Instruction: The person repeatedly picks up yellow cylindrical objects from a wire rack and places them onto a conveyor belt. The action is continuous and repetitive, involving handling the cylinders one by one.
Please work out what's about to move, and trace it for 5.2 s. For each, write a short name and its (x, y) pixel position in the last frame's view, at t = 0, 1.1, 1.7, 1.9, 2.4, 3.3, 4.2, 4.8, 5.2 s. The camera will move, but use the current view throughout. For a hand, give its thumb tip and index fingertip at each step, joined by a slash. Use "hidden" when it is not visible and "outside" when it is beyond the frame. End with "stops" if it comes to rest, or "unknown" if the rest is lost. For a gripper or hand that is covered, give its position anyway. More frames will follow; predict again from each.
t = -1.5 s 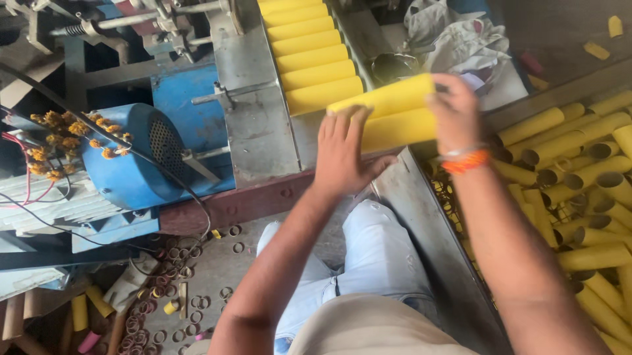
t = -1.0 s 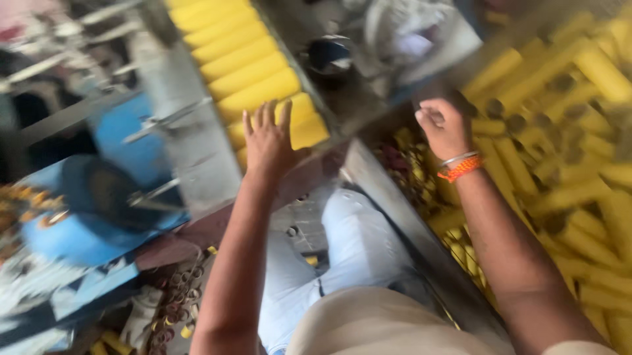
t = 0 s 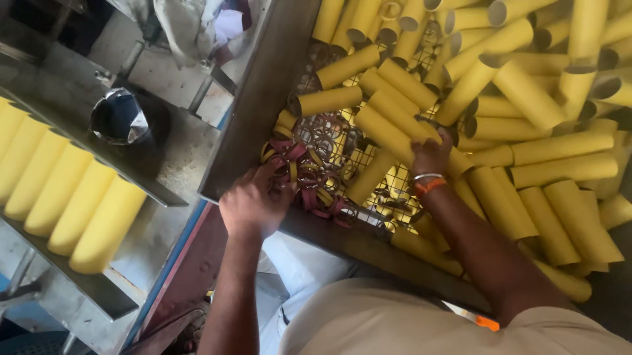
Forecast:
pair of yellow tubes: (397, 126) (206, 145) (138, 204) (136, 204) (30, 189) stops
pair of yellow tubes: hidden hidden hidden hidden hidden (333, 108) (117, 206) (129, 223) (70, 224)
left hand: (290, 185)/(275, 164) (235, 271)/(217, 263) (162, 238)/(92, 212) (159, 234)/(87, 208) (308, 192)/(293, 158) (310, 184)/(296, 168) (193, 246)/(77, 235) (175, 237)/(91, 212) (267, 198)/(226, 161)
right hand: (413, 140)/(431, 124) (218, 123)/(202, 83) (132, 184)/(125, 179) (262, 127)/(260, 120) (377, 145)/(386, 120) (353, 89)/(350, 92) (170, 132)/(141, 103) (244, 129)/(241, 115) (368, 151)/(369, 137)

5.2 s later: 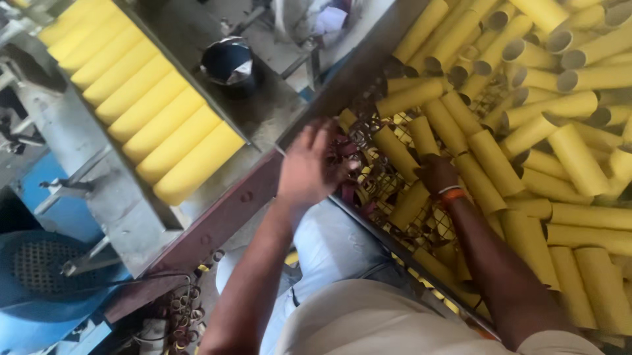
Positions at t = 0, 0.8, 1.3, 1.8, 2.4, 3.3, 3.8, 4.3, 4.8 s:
pair of yellow tubes: (410, 148) (417, 134) (424, 123) (265, 123) (210, 143) (142, 87) stops
pair of yellow tubes: (413, 94) (413, 94) hidden hidden hidden (416, 97) (425, 108) (358, 74) (211, 137)
left hand: (350, 164)/(329, 120) (364, 161)/(353, 145) (368, 170)/(363, 168) (288, 194)/(245, 172) (238, 172)/(189, 132) (374, 168)/(358, 153) (380, 153)/(367, 139) (323, 170)/(308, 157) (252, 164)/(169, 122)
right hand: (415, 167)/(419, 156) (421, 144)/(422, 141) (477, 106)/(472, 93) (313, 80)/(304, 54) (372, 95)/(373, 91) (436, 79)/(465, 70) (448, 100)/(453, 106) (404, 45)/(399, 17) (248, 84)/(235, 56)

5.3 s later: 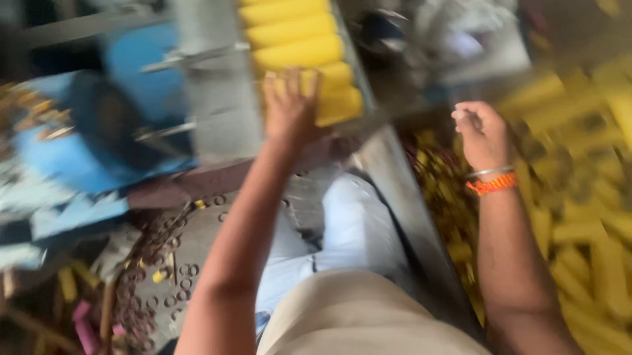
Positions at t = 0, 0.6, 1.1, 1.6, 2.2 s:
pair of yellow tubes: (314, 95) (291, 73) stops
pair of yellow tubes: hidden (497, 187) (492, 161) (498, 165) (372, 97)
left hand: (335, 133)/(315, 71) (426, 200)/(431, 171) (440, 195)/(435, 174) (461, 190)/(449, 176) (376, 152)/(340, 102)
right hand: (460, 117)/(458, 112) (484, 210)/(501, 202) (464, 183)/(474, 174) (507, 185)/(504, 183) (425, 83)/(423, 65)

